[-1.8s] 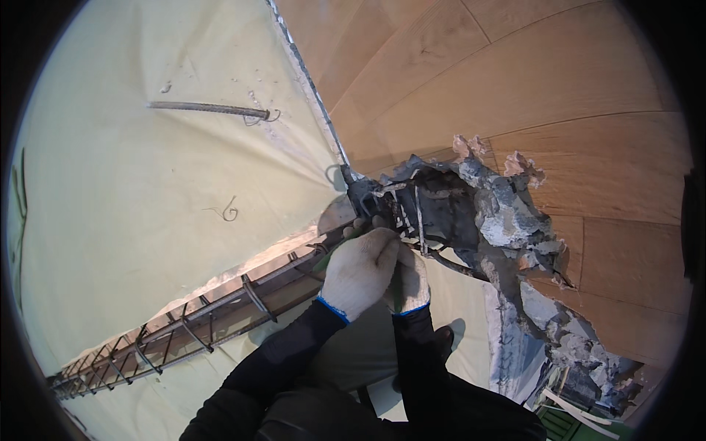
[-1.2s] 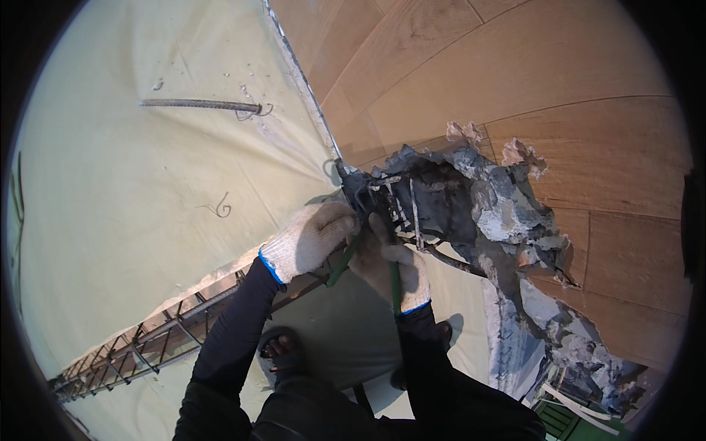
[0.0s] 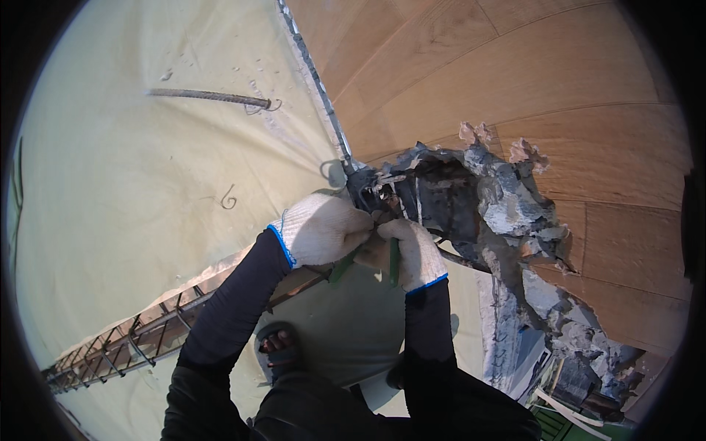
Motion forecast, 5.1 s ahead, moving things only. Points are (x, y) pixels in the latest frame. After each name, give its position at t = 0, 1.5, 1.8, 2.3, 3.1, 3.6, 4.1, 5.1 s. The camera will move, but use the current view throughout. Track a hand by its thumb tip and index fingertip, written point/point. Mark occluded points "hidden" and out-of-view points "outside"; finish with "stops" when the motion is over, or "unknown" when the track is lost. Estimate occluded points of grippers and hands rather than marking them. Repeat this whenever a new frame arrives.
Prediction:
green-handled pincers: (372, 240) (365, 239) (362, 225) (374, 213) (396, 193) (360, 193) (329, 216) (358, 202)
left hand: (364, 231)/(365, 227) (342, 227)/(367, 246) (360, 239)/(362, 253) (336, 199)/(326, 196) (409, 221)/(401, 206) (372, 222)/(337, 211) (351, 206)/(307, 213) (396, 192)/(338, 218)
right hand: (385, 228)/(374, 218) (376, 212)/(370, 205) (366, 216)/(358, 210) (316, 198)/(342, 165) (367, 178)/(351, 173) (369, 175)/(349, 174) (322, 192)/(312, 182) (358, 182)/(338, 178)

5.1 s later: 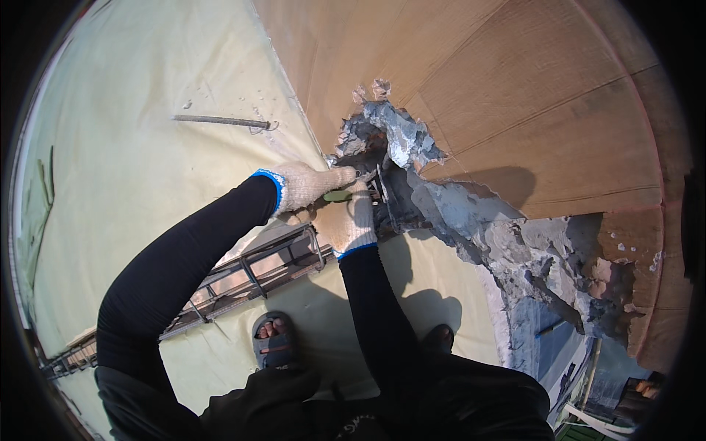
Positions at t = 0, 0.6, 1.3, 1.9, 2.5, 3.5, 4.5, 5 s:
green-handled pincers: (341, 194) (354, 194) (340, 207) (345, 209) (351, 259) (350, 295) (367, 226) (360, 224)
left hand: (363, 176)/(322, 206) (350, 214)/(333, 204) (341, 219)/(323, 198) (333, 202)/(318, 202) (310, 227)/(304, 234) (383, 201)/(383, 198) (378, 183)/(381, 187) (360, 205)/(362, 202)
right hand: (344, 180)/(327, 178) (350, 190)/(333, 183) (354, 189)/(337, 185) (343, 198)/(333, 188) (360, 289)/(334, 260) (355, 327)/(337, 296) (376, 236)/(352, 214) (376, 234)/(349, 218)

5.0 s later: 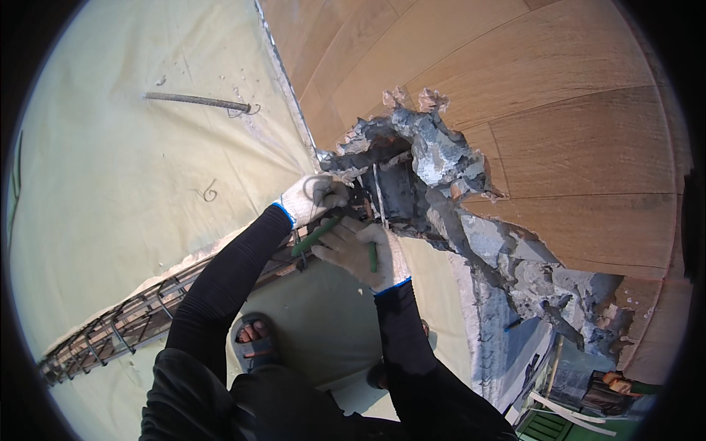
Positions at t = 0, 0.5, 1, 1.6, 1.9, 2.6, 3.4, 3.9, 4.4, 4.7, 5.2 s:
green-handled pincers: (345, 224) (347, 223) (349, 250) (342, 251) (340, 230) (342, 222) (341, 225) (340, 224) (339, 224) (334, 220) (346, 211)
left hand: (342, 202)/(342, 197) (324, 174)/(326, 172) (316, 194)/(307, 182) (344, 192)/(352, 184) (357, 185)/(351, 185) (346, 193)/(347, 192) (350, 196)/(355, 192) (345, 195)/(352, 183) (331, 196)/(338, 225) (347, 197)/(347, 228) (342, 207)/(344, 203)
right hand: (363, 235)/(334, 217) (361, 236)/(333, 215) (357, 266)/(343, 232) (346, 269)/(328, 246) (357, 245)/(331, 218) (366, 225)/(338, 206) (357, 229)/(342, 208) (361, 207)/(349, 194) (353, 207)/(331, 205) (355, 198)/(331, 201) (363, 191)/(329, 185)

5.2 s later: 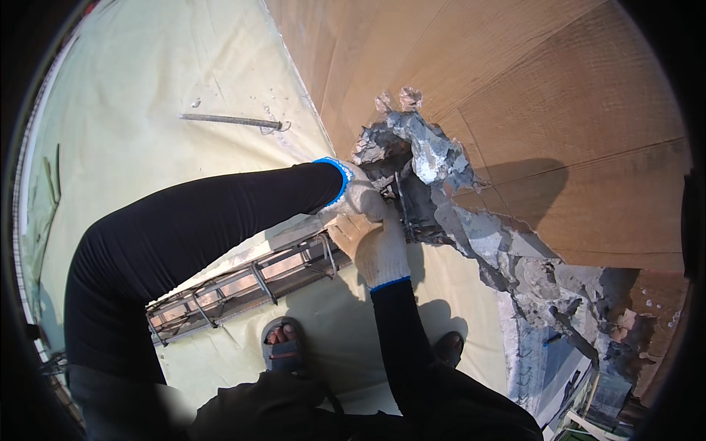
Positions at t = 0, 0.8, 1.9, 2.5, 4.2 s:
green-handled pincers: (373, 218) (367, 213) (393, 206) (359, 203) (375, 306)
left hand: (368, 215)/(372, 210) (389, 207)/(350, 217) (395, 217)/(381, 217) (344, 202)/(344, 191) (386, 211)/(386, 204)
right hand: (390, 198)/(357, 194) (383, 184)/(369, 182) (395, 205)/(372, 196) (366, 177)/(334, 169) (370, 328)/(363, 310)

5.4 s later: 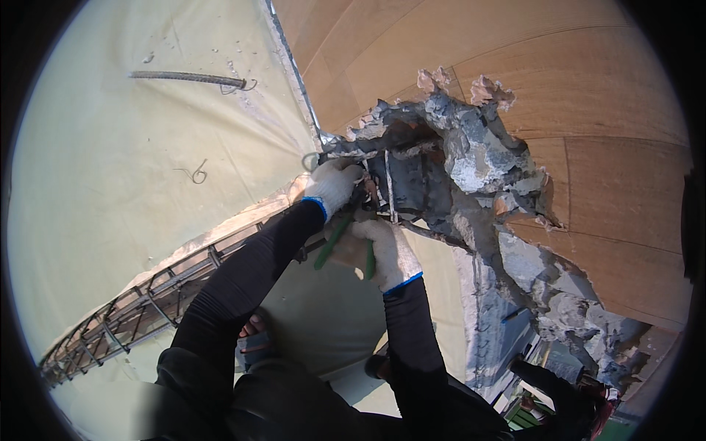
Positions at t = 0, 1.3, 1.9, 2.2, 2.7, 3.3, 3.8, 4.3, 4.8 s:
green-handled pincers: (351, 229) (357, 233) (369, 216) (359, 181) (369, 204) (371, 204) (357, 196) (374, 205) (370, 225)
left hand: (358, 169)/(356, 170) (358, 170)/(355, 172) (354, 181)/(356, 193) (367, 168)/(373, 164) (364, 179)/(376, 172) (383, 181)/(385, 197) (327, 177)/(324, 174) (255, 141)/(234, 106) (311, 211)/(295, 202)
right hand: (358, 226)/(346, 216) (357, 218)/(350, 221) (374, 201)/(360, 189) (372, 175)/(369, 161) (379, 185)/(370, 176) (337, 247)/(387, 193) (342, 197)/(365, 207) (372, 209)/(370, 227) (371, 244)/(363, 252)

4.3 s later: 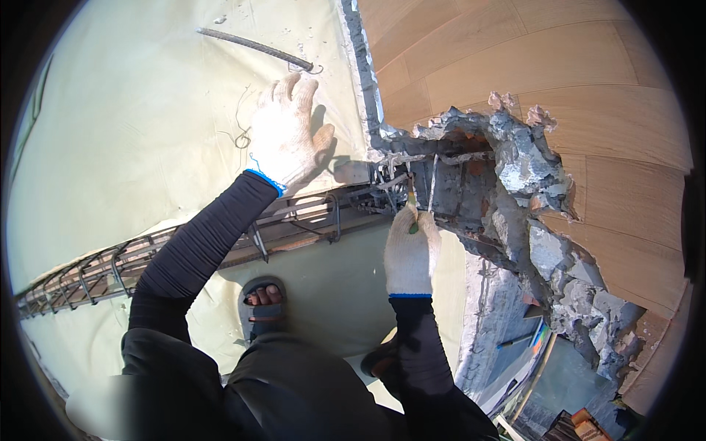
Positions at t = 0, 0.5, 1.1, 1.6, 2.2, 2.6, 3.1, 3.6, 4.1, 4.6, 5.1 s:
green-handled pincers: (413, 202) (405, 219) (399, 256) (384, 271) (376, 245) (388, 243) (398, 235) (399, 225) (401, 221) (403, 219) (410, 209)
thin looped piece of tie wire: hidden hidden (330, 105) (226, 74) stops
left hand: (318, 119)/(306, 83) (349, 198)/(334, 187) (314, 131)/(303, 134) (358, 170)/(363, 169) (396, 230)/(385, 235) (399, 184)/(393, 174) (393, 178)/(396, 173) (395, 175)/(397, 170) (396, 174)/(397, 170) (408, 182)/(412, 200) (418, 197)/(414, 213)
right hand: (410, 205)/(404, 222) (404, 237)/(393, 244) (411, 302)/(393, 292) (420, 315)/(389, 300) (342, 276)/(339, 276) (365, 283)/(367, 261) (386, 266)/(383, 239) (389, 244)/(388, 230) (396, 222)/(387, 225) (425, 215)/(427, 205) (411, 219)/(392, 214)

